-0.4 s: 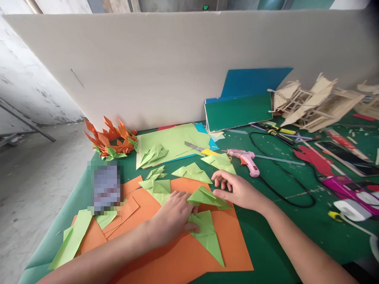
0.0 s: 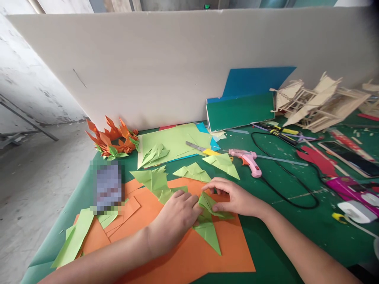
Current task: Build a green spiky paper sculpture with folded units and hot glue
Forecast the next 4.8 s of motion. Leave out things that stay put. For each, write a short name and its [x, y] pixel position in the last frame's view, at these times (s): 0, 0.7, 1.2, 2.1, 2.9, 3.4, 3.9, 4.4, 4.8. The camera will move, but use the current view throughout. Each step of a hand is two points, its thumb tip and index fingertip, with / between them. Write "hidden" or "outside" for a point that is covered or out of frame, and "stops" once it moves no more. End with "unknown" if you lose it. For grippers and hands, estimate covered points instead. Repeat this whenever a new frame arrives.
chain of folded green paper units: [178, 199] [169, 181] stops
folded green paper unit: [212, 206] [217, 196] [220, 202] [219, 209] [217, 212] stops
pink hot glue gun: [248, 159] [248, 159] [248, 159] [248, 159] [248, 159] [248, 159] [246, 157] [254, 145] [219, 172]
left hand: [197, 217]/[195, 217] [184, 196]/[191, 198] [193, 209]/[195, 199] [198, 209]/[194, 204] [200, 210]/[194, 203] [199, 201]/[199, 203] [195, 197]/[199, 195] [190, 199]/[194, 203] [187, 202]/[193, 202]
right hand: [211, 210]/[203, 193] [218, 186]/[213, 183] [213, 198]/[209, 190] [210, 206]/[202, 197] [209, 207]/[203, 201] [209, 197]/[210, 200] [247, 161]/[254, 160] [254, 158]/[251, 155] [223, 181]/[225, 174]

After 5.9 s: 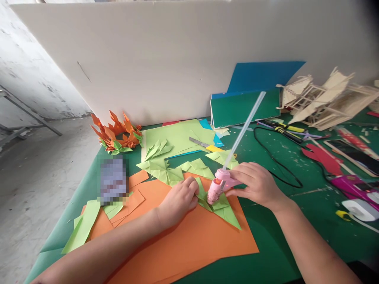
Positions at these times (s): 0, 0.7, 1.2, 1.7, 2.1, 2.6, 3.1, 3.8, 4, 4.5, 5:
folded green paper unit: [221, 206] [221, 206] [221, 206] [220, 207] [221, 209] [219, 207] [201, 194] stops
folded green paper unit: [197, 167] [197, 167] [197, 167] [197, 167] [197, 167] [198, 169] [207, 178] [219, 188] [218, 189] [222, 193] [225, 206]
pink hot glue gun: [221, 183] [249, 145] [246, 151] stops
left hand: [190, 196]/[196, 197] [197, 194]/[201, 198] [201, 196]/[202, 199] [204, 199]/[203, 199] [201, 202]/[209, 204] [212, 213]/[209, 206] [202, 200]/[199, 188] [201, 193]/[197, 188] [200, 193]/[195, 190] [199, 194]/[195, 192] [205, 203]/[197, 192]
right hand: [227, 191]/[225, 176] [249, 159]/[254, 154] [242, 162]/[242, 159] [215, 207]/[212, 209] [214, 195]/[214, 200] [214, 181]/[206, 177] [215, 181]/[224, 184] [220, 188]/[214, 180] [222, 191]/[212, 180] [224, 191]/[212, 180] [226, 208]/[211, 193]

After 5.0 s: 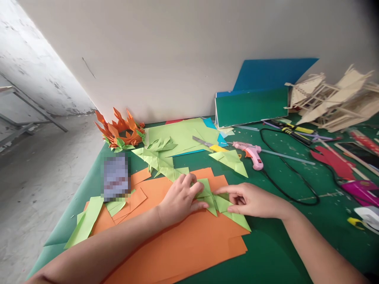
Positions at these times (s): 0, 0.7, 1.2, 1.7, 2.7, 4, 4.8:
pink hot glue gun: [251, 151] [251, 151] [251, 151] [251, 151] [233, 158] [227, 176] [256, 146]
left hand: [208, 203]/[200, 192] [210, 206]/[199, 191] [208, 204]/[199, 191] [208, 199]/[209, 201] [208, 201]/[206, 194] [206, 204]/[206, 195] [206, 204]/[208, 198]
right hand: [230, 209]/[214, 193] [229, 217]/[215, 199] [224, 207]/[220, 201] [229, 187]/[232, 189] [248, 164]/[249, 154] [236, 179]/[237, 176] [261, 155]/[270, 150]

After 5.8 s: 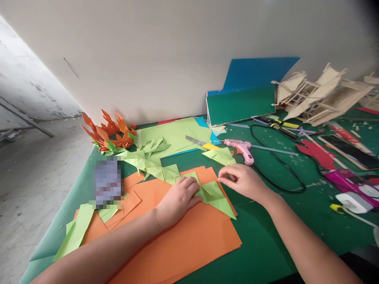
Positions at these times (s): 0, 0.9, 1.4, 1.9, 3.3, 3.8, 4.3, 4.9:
folded green paper unit: [192, 182] [186, 178] [185, 177] [184, 177] [176, 174] stops
folded green paper unit: [216, 196] [210, 196] [209, 198] [207, 201] [199, 184] [199, 183] stops
folded green paper unit: [220, 156] [220, 156] [219, 163] [220, 174] [224, 199] [226, 200] stops
left hand: [204, 198]/[200, 194] [202, 193]/[199, 197] [200, 193]/[204, 191] [201, 196]/[200, 193] [185, 189]/[200, 188] [190, 195]/[206, 193] [215, 201]/[208, 197] [215, 201]/[208, 196]
right hand: [219, 179]/[220, 182] [227, 164]/[222, 162] [227, 166]/[222, 159] [222, 169]/[221, 163] [220, 199]/[217, 192] [219, 197]/[218, 193] stops

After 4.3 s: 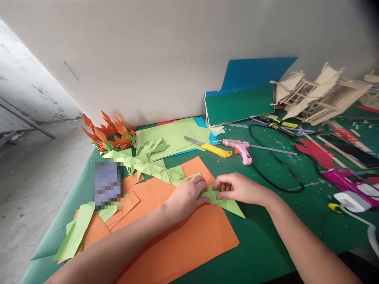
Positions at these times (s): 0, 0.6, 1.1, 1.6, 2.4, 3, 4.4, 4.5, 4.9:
pink hot glue gun: [240, 148] [240, 148] [240, 148] [239, 148] [225, 160] [222, 172] [235, 148] [236, 143] [239, 147]
left hand: [213, 201]/[206, 197] [212, 201]/[206, 196] [207, 191]/[206, 196] [204, 191]/[203, 195] [202, 197]/[200, 192] [203, 197]/[199, 192] [203, 198]/[201, 193] [203, 197]/[202, 194] [204, 196]/[203, 197]
right hand: [217, 197]/[216, 194] [216, 199]/[217, 194] [216, 198]/[217, 197] [242, 160]/[243, 149] [241, 170]/[233, 164] [230, 174]/[229, 170] [237, 160]/[244, 151] [239, 157]/[247, 150] [242, 155]/[244, 150]

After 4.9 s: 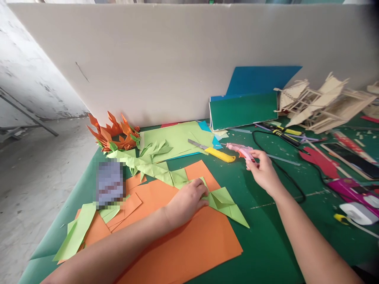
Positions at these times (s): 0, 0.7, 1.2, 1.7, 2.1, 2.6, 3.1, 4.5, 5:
chain of folded green paper units: [168, 175] [169, 175] [170, 176] [173, 175] [174, 176] [175, 176] [177, 180] [182, 184] [185, 190]
folded green paper unit: [179, 177] [180, 177] [180, 177] [181, 178] [180, 178] [180, 177] [180, 180] [184, 181] [185, 186]
folded green paper unit: [203, 184] [202, 183] [201, 183] [200, 183] [200, 184] [200, 183] [200, 189] [206, 193] [207, 202]
folded green paper unit: [226, 204] [226, 204] [227, 206] [228, 207] [227, 208] [227, 207] [227, 210] [235, 220] [240, 234]
left hand: [208, 200]/[207, 201] [210, 199]/[206, 206] [211, 200]/[209, 201] [211, 203]/[206, 204] [207, 205]/[205, 210] [210, 203]/[205, 210] [208, 210]/[204, 217] [221, 209]/[215, 202] [224, 217]/[221, 205]
right hand: [246, 160]/[248, 155] [226, 176]/[227, 177] [217, 199]/[224, 199] [217, 200]/[216, 195] [213, 201]/[214, 196] [214, 202]/[214, 196] [212, 200]/[214, 196] [218, 207]/[219, 206] [215, 218]/[215, 217]

